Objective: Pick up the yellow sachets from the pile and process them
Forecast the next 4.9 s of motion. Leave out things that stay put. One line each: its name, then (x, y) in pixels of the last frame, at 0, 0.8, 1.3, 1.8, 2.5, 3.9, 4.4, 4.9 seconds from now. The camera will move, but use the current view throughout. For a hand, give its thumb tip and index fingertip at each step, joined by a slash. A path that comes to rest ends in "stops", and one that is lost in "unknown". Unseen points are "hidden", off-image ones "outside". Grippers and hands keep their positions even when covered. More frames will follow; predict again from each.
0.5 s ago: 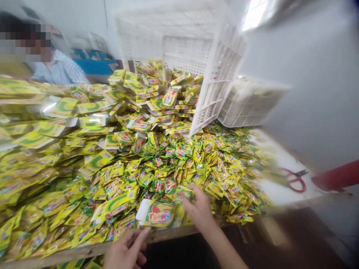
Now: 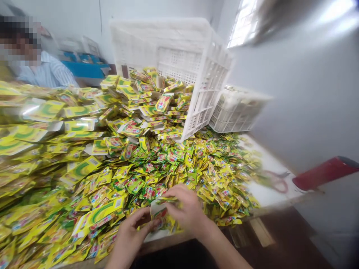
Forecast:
yellow-green carton: (158, 215) (147, 228) (151, 226) (150, 226) (148, 228) hidden hidden hidden
yellow-green carton: (105, 211) (105, 211) (105, 211) (105, 211) (105, 211) (105, 211) (101, 214) (119, 215)
bunch of yellow-green sachets: hidden hidden hidden hidden hidden (209, 222) (154, 188) (148, 197)
left hand: (158, 221)/(157, 214) (155, 230)/(158, 218) (149, 219)/(155, 210) (145, 217)/(147, 207) (145, 225)/(147, 215) unknown
right hand: (172, 204)/(166, 200) (152, 228)/(152, 232) (153, 219)/(151, 217) (151, 210)/(149, 210) (151, 220)/(148, 214) (204, 220)/(205, 217) (149, 192)/(147, 187) (147, 198)/(146, 189)

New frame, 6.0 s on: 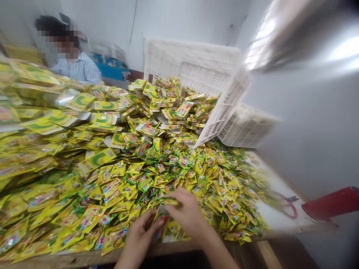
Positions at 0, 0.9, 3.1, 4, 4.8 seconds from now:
yellow-green carton: (125, 140) (125, 140) (125, 140) hidden (162, 220)
bunch of yellow-green sachets: hidden hidden (173, 193) (178, 197) (169, 205)
left hand: (164, 219)/(165, 216) (156, 224)/(161, 214) (172, 194)/(169, 190) unknown
right hand: (170, 203)/(165, 195) (170, 212)/(168, 211) (174, 196)/(180, 195) (175, 197)/(177, 196) (172, 208)/(169, 201)

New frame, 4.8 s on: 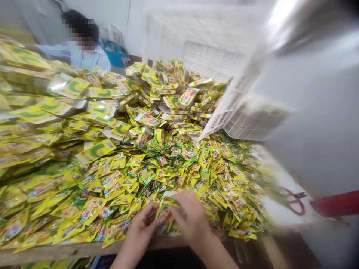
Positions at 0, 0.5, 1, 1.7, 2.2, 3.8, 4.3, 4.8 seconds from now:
yellow-green carton: (164, 213) (161, 216) (159, 225) (161, 221) (162, 223) hidden hidden hidden
yellow-green carton: (99, 150) (99, 150) (99, 150) (99, 150) (99, 150) (99, 150) (98, 151) (89, 175)
bunch of yellow-green sachets: hidden hidden hidden hidden hidden (154, 176) (144, 180) (143, 182)
left hand: (167, 215)/(166, 210) (166, 220)/(168, 205) (154, 218)/(163, 205) (159, 212)/(160, 207) (157, 222)/(163, 214) unknown
right hand: (174, 205)/(170, 198) (169, 210)/(166, 208) (168, 215)/(168, 211) (163, 210)/(163, 208) (168, 220)/(163, 217) (158, 182)/(153, 179) (147, 184)/(143, 181) (142, 186)/(142, 182)

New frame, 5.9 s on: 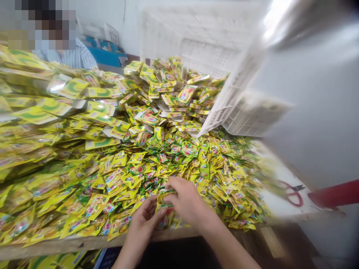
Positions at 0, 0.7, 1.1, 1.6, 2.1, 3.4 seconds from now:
left hand: (168, 208)/(165, 200) (165, 211)/(165, 198) (163, 211)/(165, 199) (159, 208)/(162, 198) (158, 207)/(160, 202) (156, 245)/(162, 235)
right hand: (168, 196)/(165, 194) (162, 204)/(162, 202) (160, 215)/(161, 212) (166, 208)/(163, 205) (162, 204)/(163, 203) (192, 184)/(186, 183)

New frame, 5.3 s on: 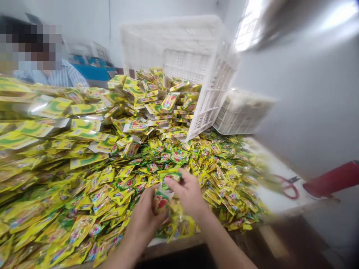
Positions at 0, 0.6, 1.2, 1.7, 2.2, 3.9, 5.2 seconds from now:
yellow-green carton: (163, 199) (154, 222) (137, 232) (139, 235) (142, 236) hidden hidden
bunch of yellow-green sachets: (172, 179) (160, 207) (149, 214) hidden hidden hidden hidden
bunch of yellow-green sachets: hidden hidden hidden hidden hidden (199, 212) (175, 210)
left hand: (165, 204)/(160, 186) (162, 221)/(162, 216) (156, 229)/(158, 215) (155, 229)/(157, 216) (145, 224)/(147, 216) unknown
right hand: (168, 179)/(168, 176) (163, 213)/(159, 207) (152, 220)/(153, 223) (151, 231)/(151, 229) (153, 222)/(151, 218) (194, 214)/(196, 216) (179, 215)/(181, 206)

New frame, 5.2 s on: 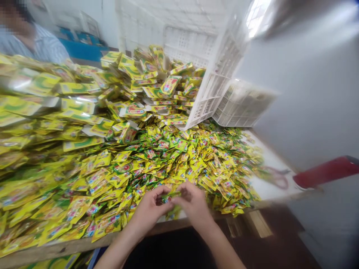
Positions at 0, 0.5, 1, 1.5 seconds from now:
yellow-green carton: (129, 134) (129, 134) (147, 156) (160, 208)
bunch of yellow-green sachets: (172, 195) (173, 200) (191, 177) (166, 199)
left hand: (176, 203)/(175, 196) (146, 159)/(146, 155) (143, 159)/(140, 156) (158, 214)/(159, 204)
right hand: (175, 199)/(178, 192) (173, 201)/(176, 204) (186, 182)/(185, 180) (169, 202)/(164, 201)

